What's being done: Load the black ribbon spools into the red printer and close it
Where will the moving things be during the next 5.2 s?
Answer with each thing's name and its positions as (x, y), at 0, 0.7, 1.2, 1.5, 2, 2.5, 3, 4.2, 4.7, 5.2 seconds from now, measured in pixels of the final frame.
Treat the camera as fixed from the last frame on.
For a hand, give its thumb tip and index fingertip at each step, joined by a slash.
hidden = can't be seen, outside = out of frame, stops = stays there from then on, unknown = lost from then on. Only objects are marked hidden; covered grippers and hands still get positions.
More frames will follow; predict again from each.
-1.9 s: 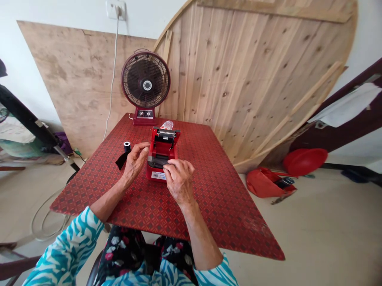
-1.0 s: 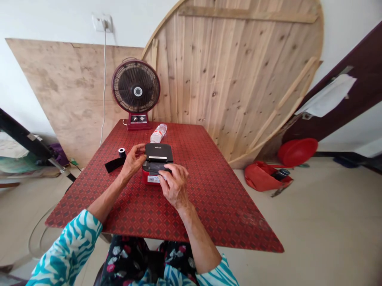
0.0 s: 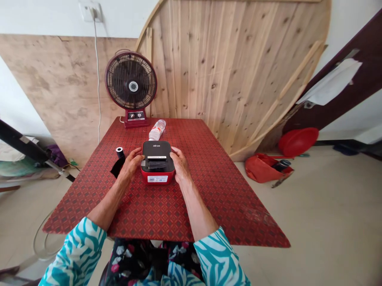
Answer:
black ribbon spool: (154, 159) (154, 159) (154, 159) (154, 159) (154, 159) hidden hidden (133, 139) (131, 129) (133, 144)
left hand: (144, 156)/(142, 149) (143, 162)/(144, 151) (144, 163)/(145, 153) (144, 163)/(144, 152) (149, 160)/(149, 159) (161, 154)/(162, 155) (158, 156)/(160, 154) (133, 141)/(133, 137) (130, 131)/(131, 127) (131, 143)/(132, 139)
right hand: (170, 153)/(170, 148) (175, 156)/(169, 154) (174, 156)/(169, 154) (174, 156)/(169, 154) (173, 157)/(169, 154) (171, 157)/(167, 153) (171, 157)/(167, 153) (172, 159)/(170, 156) stops

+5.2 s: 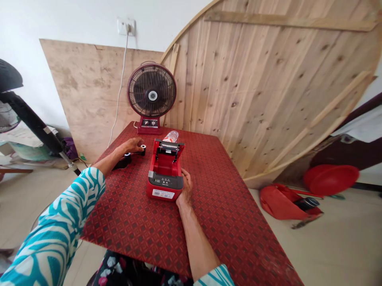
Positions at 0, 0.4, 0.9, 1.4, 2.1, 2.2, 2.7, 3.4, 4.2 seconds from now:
black ribbon spool: (127, 158) (127, 158) (125, 159) (141, 154) (155, 161) (157, 162) (167, 167) (168, 172) (167, 173)
left hand: (141, 148)/(143, 144) (130, 157)/(131, 153) (122, 158)/(128, 154) (139, 157)/(142, 150) (171, 165)/(173, 162) (170, 165)/(174, 161) (158, 168)/(164, 156) (163, 167)/(163, 167) (157, 188)/(160, 189)
right hand: (181, 173)/(180, 170) (181, 173)/(180, 169) (180, 172)/(178, 168) (180, 172)/(177, 168) (179, 170)/(175, 165) (178, 170)/(175, 165) (180, 171)/(176, 167) (180, 172)/(177, 167) (184, 162)/(182, 157)

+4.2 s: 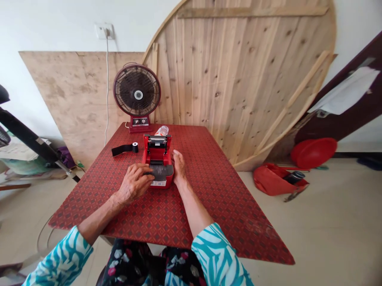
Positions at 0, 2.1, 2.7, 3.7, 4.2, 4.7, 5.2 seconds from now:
black ribbon spool: (157, 163) hidden (157, 165) (157, 157) (124, 146) (123, 162) (124, 160)
left hand: (150, 178)/(153, 178) (144, 166)/(146, 157) (144, 167)/(146, 156) (156, 161)/(161, 159) (126, 149)/(126, 142) (125, 162)/(125, 157) (135, 146)/(135, 139)
right hand: (174, 153)/(172, 150) (173, 161)/(170, 159) (173, 161)/(170, 159) (172, 161)/(168, 157) (172, 162)/(170, 158) stops

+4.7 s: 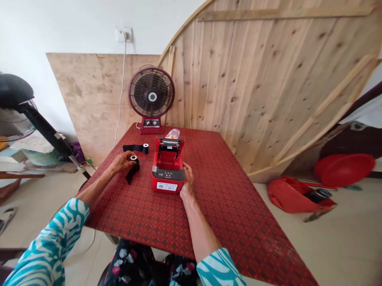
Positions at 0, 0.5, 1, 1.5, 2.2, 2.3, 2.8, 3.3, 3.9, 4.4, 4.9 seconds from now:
black ribbon spool: (146, 149) (146, 149) (143, 136) (156, 169) (169, 173) (175, 167) (164, 166) (159, 160) (168, 163) (169, 162) (171, 169)
left hand: (135, 163)/(135, 157) (146, 147)/(146, 139) (143, 136)/(140, 135) (153, 158)/(154, 170) (153, 158)/(151, 166) (138, 158)/(139, 163) (161, 178)/(159, 179) (161, 165)/(157, 158) (161, 163)/(170, 159) (168, 163)/(169, 157) (169, 176)/(169, 176)
right hand: (183, 166)/(181, 163) (183, 167)/(181, 163) (184, 167)/(181, 163) (182, 166)/(180, 163) (168, 175)/(167, 163) (177, 166)/(175, 156) (166, 171)/(166, 160) (172, 165)/(168, 155) (194, 169)/(192, 163) (189, 172)/(186, 167) (186, 173)/(182, 170)

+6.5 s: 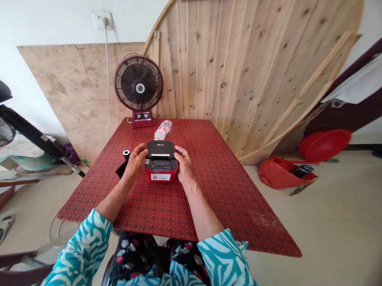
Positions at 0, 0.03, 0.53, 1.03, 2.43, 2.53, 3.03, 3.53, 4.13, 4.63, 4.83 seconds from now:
black ribbon spool: hidden hidden hidden hidden (160, 154) (160, 154) (160, 154) (165, 152) (162, 140) (137, 141) (138, 144)
left hand: (147, 149)/(145, 144) (147, 150)/(145, 144) (150, 155)/(147, 145) (146, 157)/(146, 149) (148, 161)/(148, 151) (148, 161)/(148, 151) (151, 159)/(151, 156) (160, 158)/(164, 153) (152, 150)/(153, 144) (136, 143)/(136, 140) (137, 147)/(137, 143)
right hand: (174, 153)/(174, 148) (174, 153)/(174, 148) (174, 154)/(175, 147) (179, 156)/(176, 154) (176, 158)/(174, 156) (176, 158)/(174, 156) (176, 158)/(173, 155) (176, 158)/(172, 154) (175, 159)/(172, 155) stops

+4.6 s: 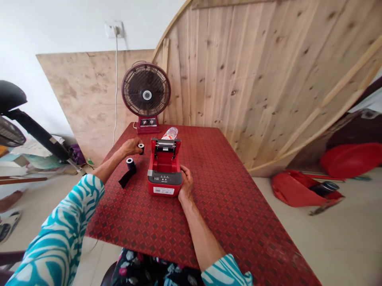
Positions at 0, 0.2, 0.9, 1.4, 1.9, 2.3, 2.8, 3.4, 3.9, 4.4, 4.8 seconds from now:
black ribbon spool: (131, 164) (131, 164) (131, 164) (127, 165) (166, 162) (164, 165) (165, 173) (166, 169) (166, 168) (164, 166) hidden
left hand: (139, 151)/(140, 147) (141, 153)/(141, 149) (131, 153)/(132, 149) (132, 165)/(131, 159) (165, 165)/(168, 158) (162, 168)/(165, 168) (162, 183)/(162, 169) (164, 175)/(163, 174) (164, 182)/(165, 183) (163, 182)/(164, 183) (154, 169)/(154, 165)
right hand: (181, 170)/(177, 166) (181, 170)/(178, 167) (180, 170)/(179, 167) (180, 170)/(177, 166) (180, 169)/(176, 164) (180, 169)/(176, 165) (180, 169)/(176, 165) (180, 170)/(176, 165) (182, 162)/(180, 158) (184, 144)/(175, 149) (179, 163)/(177, 159)

